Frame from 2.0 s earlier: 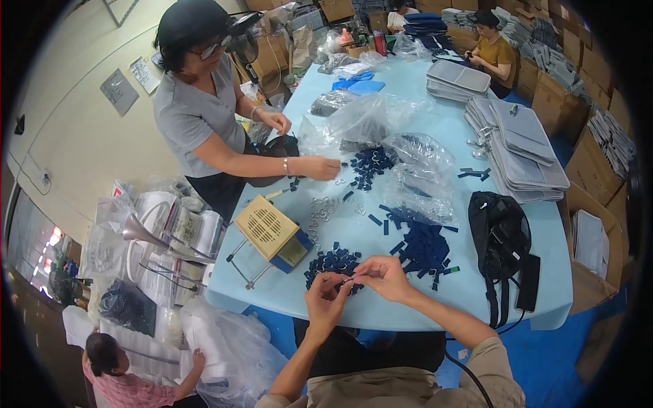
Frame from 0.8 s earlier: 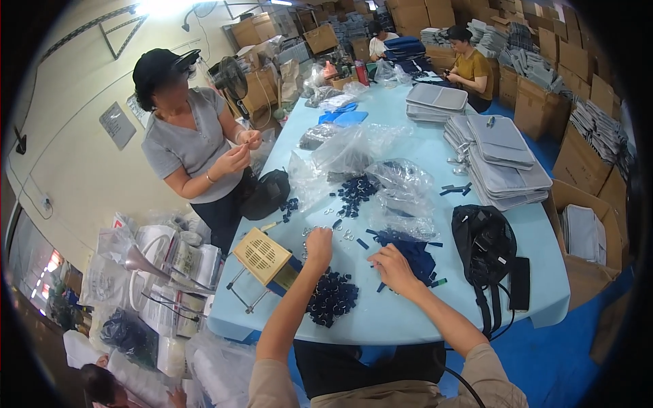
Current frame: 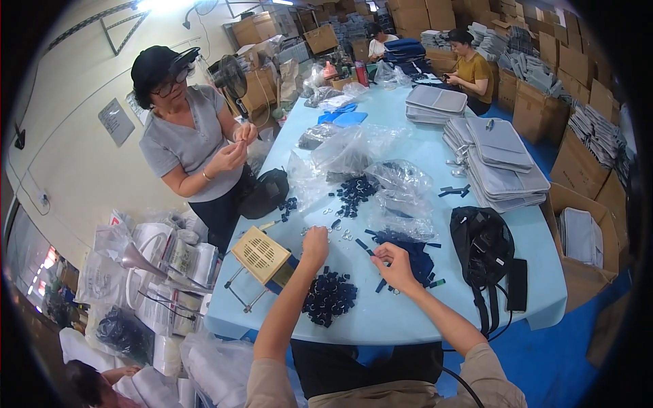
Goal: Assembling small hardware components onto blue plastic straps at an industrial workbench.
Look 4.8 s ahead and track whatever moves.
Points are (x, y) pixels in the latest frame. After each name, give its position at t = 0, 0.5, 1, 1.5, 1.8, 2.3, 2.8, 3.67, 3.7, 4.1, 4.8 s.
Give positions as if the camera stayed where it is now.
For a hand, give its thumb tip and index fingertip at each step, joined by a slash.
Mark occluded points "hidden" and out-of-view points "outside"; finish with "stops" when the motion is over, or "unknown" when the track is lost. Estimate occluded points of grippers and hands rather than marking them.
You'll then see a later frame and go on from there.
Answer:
short blue strap: (371, 254) (364, 256) (354, 265) (356, 267) (357, 267) (352, 270) (355, 275) (349, 279) (349, 279) (350, 278) (340, 281)
small metal ring: hidden (345, 250) (347, 265) (348, 267) (351, 268) (355, 270) (355, 276) (352, 279) (351, 279) (350, 278) hidden
left hand: (320, 237)/(323, 237) (342, 253)/(343, 247) (346, 268)/(347, 264) (346, 270)/(344, 264) (350, 273)/(347, 266) (351, 274)/(352, 268) (354, 276)/(356, 271) (348, 283)/(345, 279) (348, 284)/(345, 279) (348, 283)/(345, 278) (340, 286)/(334, 280)
right hand: (373, 258)/(375, 256) (371, 261)/(369, 258) (364, 269)/(361, 263) (363, 272)/(362, 264) (363, 272)/(362, 264) (362, 275)/(360, 268) (360, 278)/(359, 272) stops

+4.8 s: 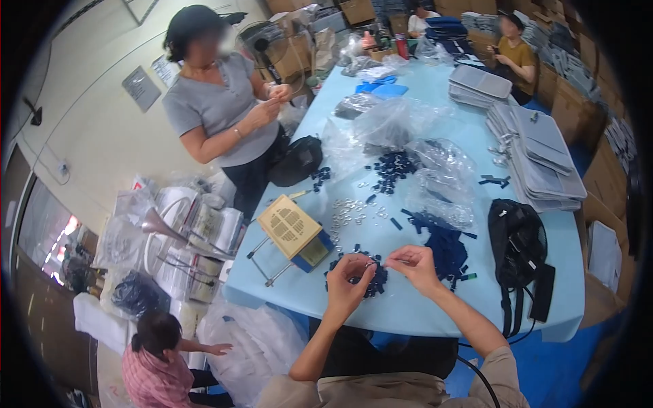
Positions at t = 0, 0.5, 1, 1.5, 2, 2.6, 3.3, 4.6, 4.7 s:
short blue strap: (373, 262) (250, 277) (267, 273) (266, 272) (267, 274) (369, 285) (356, 279) hidden hidden
left hand: (373, 267)/(367, 260) (249, 280)/(238, 274) (265, 274)/(256, 267) (263, 274)/(254, 266) (268, 276)/(255, 267) (368, 288)/(357, 272) (362, 280)/(362, 268) (400, 227)/(401, 220) (406, 227)/(406, 220)
right hand: (389, 264)/(390, 259) (394, 260)/(396, 258) (396, 260)/(397, 257) (395, 260)/(397, 258) (397, 264)/(398, 261) (376, 292)/(373, 276) (387, 271)/(388, 260) (424, 238)/(421, 231) (423, 235)/(421, 229)

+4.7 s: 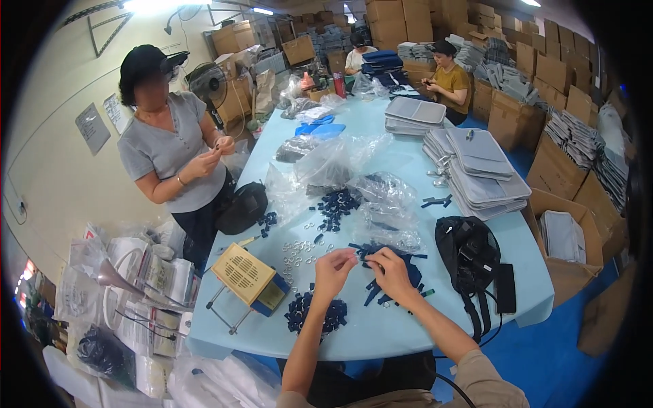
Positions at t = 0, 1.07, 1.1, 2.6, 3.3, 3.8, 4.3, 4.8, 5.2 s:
small metal ring: (354, 254) (352, 267) (352, 267) (355, 268) (357, 269) (354, 268) stops
left hand: (354, 260)/(354, 253) (349, 267)/(351, 261) (349, 267)/(351, 261) (353, 268)/(358, 265) (350, 270)/(355, 263) (350, 270)/(351, 262) (348, 269)/(348, 261) stops
right hand: (373, 264)/(370, 259) (363, 271)/(359, 264) (363, 272)/(359, 264) (361, 271)/(359, 271) (363, 267)/(358, 266) (361, 273)/(359, 264) (363, 273)/(360, 265) stops

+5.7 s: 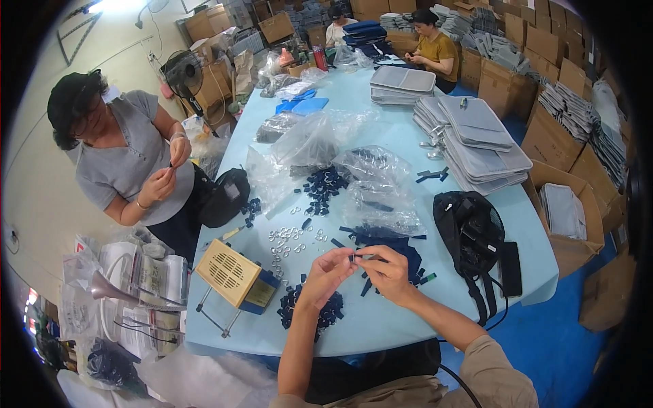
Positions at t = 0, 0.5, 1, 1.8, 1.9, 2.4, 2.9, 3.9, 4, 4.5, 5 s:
short blue strap: (355, 258) (352, 259) (352, 259) (354, 260) (342, 274) (223, 340) (222, 325) (220, 323) (219, 323) (231, 335) (332, 277)
left hand: (348, 261)/(352, 252) (350, 264)/(345, 257) (349, 264)/(342, 256) (354, 262)/(351, 258) (340, 277)/(335, 273) (223, 343)/(216, 347) (218, 326)/(212, 329) (217, 325)/(208, 329) (218, 326)/(208, 330) (230, 338)/(219, 345) (329, 282)/(319, 285)
right hand: (367, 263)/(359, 258) (359, 264)/(357, 252) (356, 265)/(353, 256) (361, 261)/(360, 255) (352, 273)/(351, 266) (348, 274)/(347, 273) (348, 272)/(348, 272) (347, 274)/(347, 273) (347, 274)/(347, 273) (346, 280)/(346, 279) (341, 283)/(339, 275)

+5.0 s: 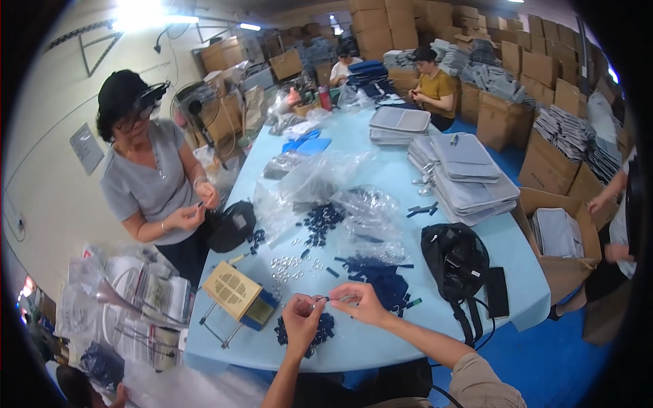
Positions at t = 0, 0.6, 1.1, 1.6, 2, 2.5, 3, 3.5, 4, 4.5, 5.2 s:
short blue strap: hidden hidden hidden hidden (352, 268) (347, 275) (346, 276) (346, 277) (350, 280) (343, 279) (344, 276)
small metal ring: hidden hidden hidden hidden (327, 268) (340, 275) (339, 277) (342, 278) (350, 281) (343, 279) hidden
left hand: (322, 302)/(313, 304) (327, 306)/(321, 308) (312, 295)/(308, 287) (301, 274)/(302, 273) (325, 273)/(325, 263) (337, 279)/(336, 270) (335, 279)/(335, 273) (338, 279)/(337, 273) (348, 283)/(348, 279) (341, 281)/(338, 279) (342, 280)/(339, 276)
right hand: (333, 304)/(332, 297) (334, 305)/(332, 300) (351, 290)/(351, 278) (366, 283)/(356, 276) (359, 270)/(355, 262) (356, 276)/(353, 269) (354, 277)/(351, 270) (353, 279)/(350, 273) (352, 282)/(349, 277) (346, 283)/(345, 279) (349, 277)/(347, 273)

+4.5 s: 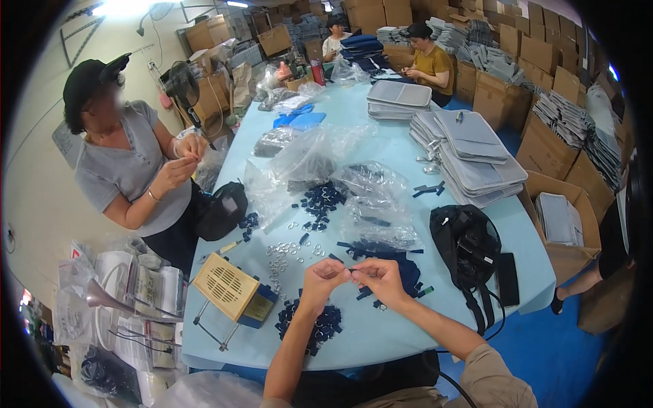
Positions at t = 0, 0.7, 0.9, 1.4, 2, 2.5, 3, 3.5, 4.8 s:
short blue strap: (350, 270) (350, 265) (340, 265) (308, 314) (211, 334) (216, 329) (215, 331) (213, 332) (340, 290)
small metal ring: (350, 270) hidden hidden hidden hidden hidden hidden hidden (338, 291)
left hand: (347, 272)/(344, 270) (348, 271)/(345, 266) (340, 270)/(337, 265) (307, 314)/(300, 310) (208, 338)/(200, 333) (212, 333)/(207, 327) (211, 334)/(206, 329) (210, 334)/(205, 329) (341, 293)/(331, 286)
right hand: (354, 275)/(352, 270) (355, 267)/(353, 263) (347, 266)/(345, 264) (335, 296)/(335, 295) (347, 275)/(350, 279) (352, 271)/(356, 275) (350, 279)/(353, 282) (349, 282)/(352, 285) (351, 290)/(349, 285)

